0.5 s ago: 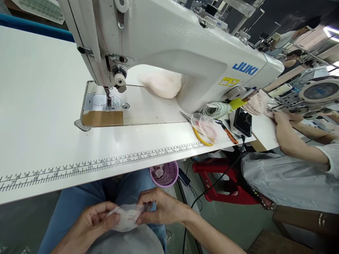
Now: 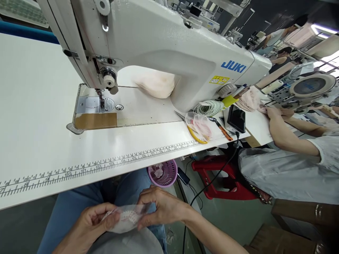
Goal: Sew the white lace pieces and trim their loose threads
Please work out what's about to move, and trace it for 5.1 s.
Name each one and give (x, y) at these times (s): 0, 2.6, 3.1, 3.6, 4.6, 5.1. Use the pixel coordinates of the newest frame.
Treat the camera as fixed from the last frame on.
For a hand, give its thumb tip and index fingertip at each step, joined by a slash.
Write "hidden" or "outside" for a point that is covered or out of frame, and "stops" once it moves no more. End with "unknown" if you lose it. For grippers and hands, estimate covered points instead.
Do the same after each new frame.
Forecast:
white lace piece with sheer mesh: (126, 218) hidden hidden (146, 141) (118, 146) (129, 144)

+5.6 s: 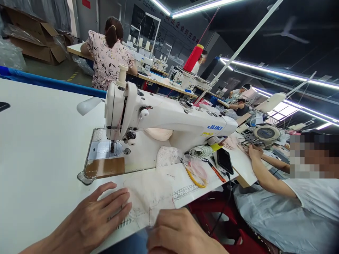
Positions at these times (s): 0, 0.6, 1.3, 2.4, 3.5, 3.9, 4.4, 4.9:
white lace piece with sheer mesh: (140, 200) (142, 202) (140, 204) (144, 200) (140, 207) (128, 202) (123, 181) (125, 168)
left hand: (119, 212)/(133, 208) (119, 214)/(133, 208) (116, 212)/(133, 208) (118, 215)/(132, 209) (119, 199)/(128, 198) (112, 195)/(124, 190) (109, 174)/(115, 174) (112, 163)/(114, 163)
right hand: outside/(152, 253) (151, 228)/(144, 221) (145, 233)/(137, 230) (167, 248)/(162, 237) (130, 192)/(130, 190) (117, 200)/(126, 183) (109, 175)/(114, 156) (112, 158)/(115, 145)

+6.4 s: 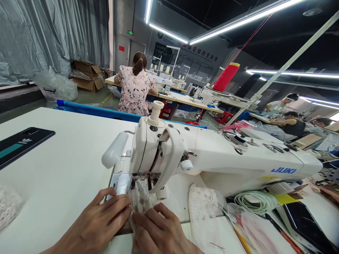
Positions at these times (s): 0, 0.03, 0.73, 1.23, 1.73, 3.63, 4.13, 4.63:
white lace piece with sheer mesh: (141, 201) (141, 201) (142, 200) (140, 206) (140, 194) hidden hidden hidden
left hand: (126, 214)/(134, 211) (126, 214)/(134, 211) (128, 213)/(135, 211) (128, 204)/(135, 199) (128, 203)/(134, 196) unknown
right hand: (136, 230)/(140, 235) (135, 231)/(140, 235) outside/(138, 236) (128, 232)/(136, 189) (136, 233)/(135, 215) unknown

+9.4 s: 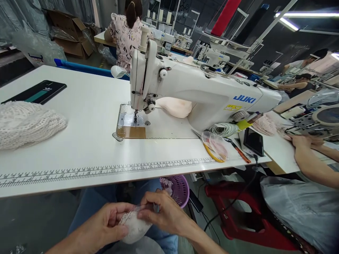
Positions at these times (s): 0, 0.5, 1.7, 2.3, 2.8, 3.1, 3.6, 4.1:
white lace piece with sheer mesh: (135, 225) (130, 226) (129, 227) (132, 225) (133, 231) (131, 230) (131, 234) (136, 229)
left hand: (131, 228)/(142, 210) (134, 218)/(141, 216) (132, 226)/(125, 242) (137, 225)/(128, 237) (135, 222)/(128, 228) (134, 219)/(139, 222) (130, 224)/(136, 223) (140, 227)/(144, 222)
right hand: (138, 217)/(142, 215) (138, 230)/(142, 215) (136, 243)/(140, 230) (134, 240)/(142, 225) (153, 244)/(153, 232) (146, 237)/(150, 227) (155, 253)/(153, 239) (153, 249)/(152, 235)

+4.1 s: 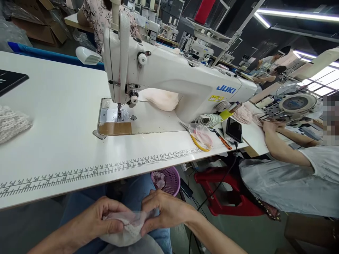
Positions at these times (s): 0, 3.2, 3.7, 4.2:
white lace piece with sheer mesh: (124, 229) (118, 227) (114, 231) (107, 232)
right hand: (142, 245)/(142, 230) (140, 212)/(135, 215) (142, 206)/(137, 210) (124, 240)/(122, 223)

